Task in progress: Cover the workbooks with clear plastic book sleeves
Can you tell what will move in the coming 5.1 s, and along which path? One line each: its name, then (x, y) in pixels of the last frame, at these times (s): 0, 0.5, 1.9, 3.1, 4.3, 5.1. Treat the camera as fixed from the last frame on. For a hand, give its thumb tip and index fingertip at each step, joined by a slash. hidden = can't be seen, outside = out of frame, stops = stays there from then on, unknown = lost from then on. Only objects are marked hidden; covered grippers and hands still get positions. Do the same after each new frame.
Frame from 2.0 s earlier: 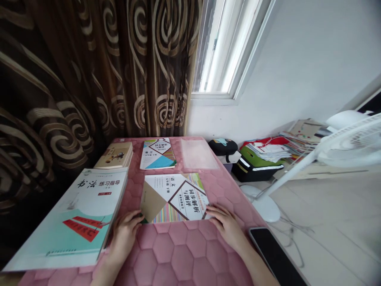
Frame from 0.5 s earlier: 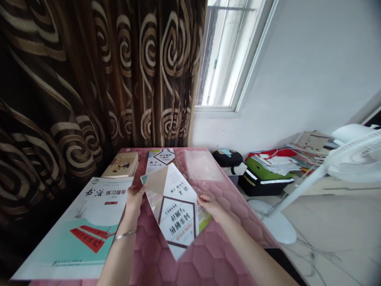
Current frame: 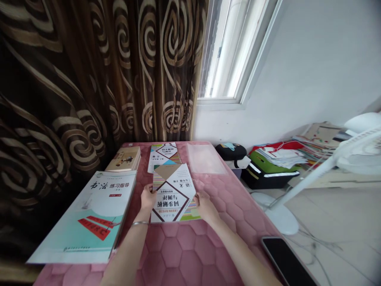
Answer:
left hand: (155, 192)/(155, 186) (178, 218)/(181, 213) (169, 223)/(174, 219) (151, 214)/(151, 208) (163, 189)/(168, 184) (175, 217)/(177, 218)
right hand: (196, 196)/(194, 197) (198, 208)/(195, 204) (180, 225)/(182, 220) (195, 204)/(193, 195) (212, 202)/(207, 198) (184, 213)/(182, 216)

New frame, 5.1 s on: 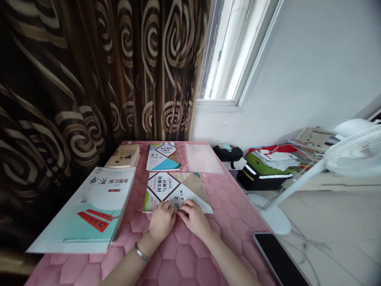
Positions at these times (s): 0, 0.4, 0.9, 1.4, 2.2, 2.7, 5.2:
white and tan Chinese workbook: (176, 192) (176, 192) (177, 192) (177, 192) (177, 192) (180, 207) (179, 202)
left hand: (173, 212)/(174, 213) (161, 211)/(164, 213) (144, 212)/(150, 212) (171, 211)/(173, 214) (161, 215)/(167, 214) (182, 231)/(185, 234) (160, 200)/(159, 202)
right hand: (182, 209)/(179, 211) (192, 211)/(192, 214) (211, 210)/(209, 215) (177, 211)/(178, 215) (209, 210)/(200, 213) (191, 192)/(187, 190) unknown

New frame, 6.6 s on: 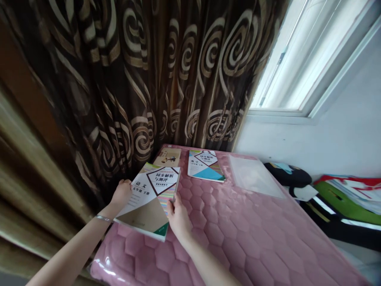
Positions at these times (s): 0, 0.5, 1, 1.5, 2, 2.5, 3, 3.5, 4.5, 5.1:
clear plastic book sleeve: (255, 176) (255, 176) (255, 176) (255, 176) (255, 176) (256, 172) (265, 180) (265, 235) (263, 233) (233, 226)
right hand: (169, 201)/(170, 194) (171, 202)/(173, 194) (171, 204)/(174, 191) (249, 219)/(240, 218) (248, 192)/(245, 188) (245, 184)/(241, 182) (262, 192)/(258, 190) (250, 255)/(244, 249) (253, 229)/(240, 221) (269, 226)/(272, 219)

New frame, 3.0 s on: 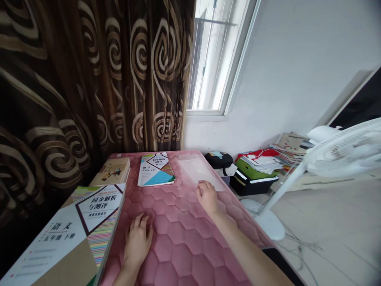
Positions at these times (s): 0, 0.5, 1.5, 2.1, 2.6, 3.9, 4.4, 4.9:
white and blue math workbook: (155, 169) (155, 169) (155, 169) (155, 169) (155, 169) (155, 169) (158, 171) (163, 173)
clear plastic book sleeve: (201, 175) (200, 234) (200, 231) (181, 232) (186, 231) (180, 230) (177, 225) (179, 231)
left hand: (147, 225)/(148, 216) (149, 223)/(149, 216) (164, 221)/(169, 228) (141, 234)/(143, 233) (127, 232)/(123, 226) (158, 236)/(156, 218) stops
right hand: (199, 188)/(196, 186) (188, 266)/(183, 262) (190, 233)/(182, 228) (207, 217)/(209, 209) (223, 216)/(217, 212) (175, 184)/(175, 186) unknown

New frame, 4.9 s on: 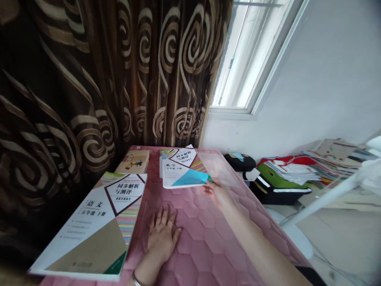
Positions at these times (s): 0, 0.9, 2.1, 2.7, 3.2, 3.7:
white and blue math workbook: (183, 168) (225, 230) (231, 228) (228, 228) stops
clear plastic book sleeve: (199, 226) (190, 230) (193, 231) stops
left hand: (177, 228)/(175, 211) (184, 236)/(182, 220) (202, 269)/(203, 238) (202, 273)/(205, 239) stops
right hand: (202, 178)/(205, 180) (244, 219)/(240, 225) (254, 223)/(253, 229) (255, 224)/(252, 227) stops

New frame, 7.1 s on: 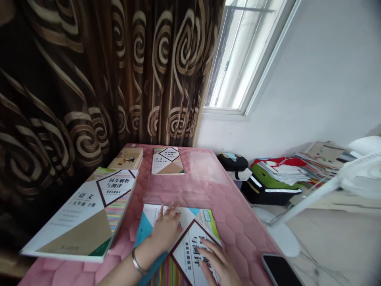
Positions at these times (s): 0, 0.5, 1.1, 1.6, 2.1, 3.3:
left hand: (180, 224)/(183, 211) (174, 227)/(173, 208) (160, 237)/(157, 216) (158, 238)/(155, 217) (157, 264)/(164, 240) (149, 202)/(149, 200)
right hand: (200, 260)/(195, 246) (197, 257)/(193, 235) (200, 253)/(195, 233) (201, 248)/(197, 230) (200, 252)/(197, 234) (174, 211)/(172, 200)

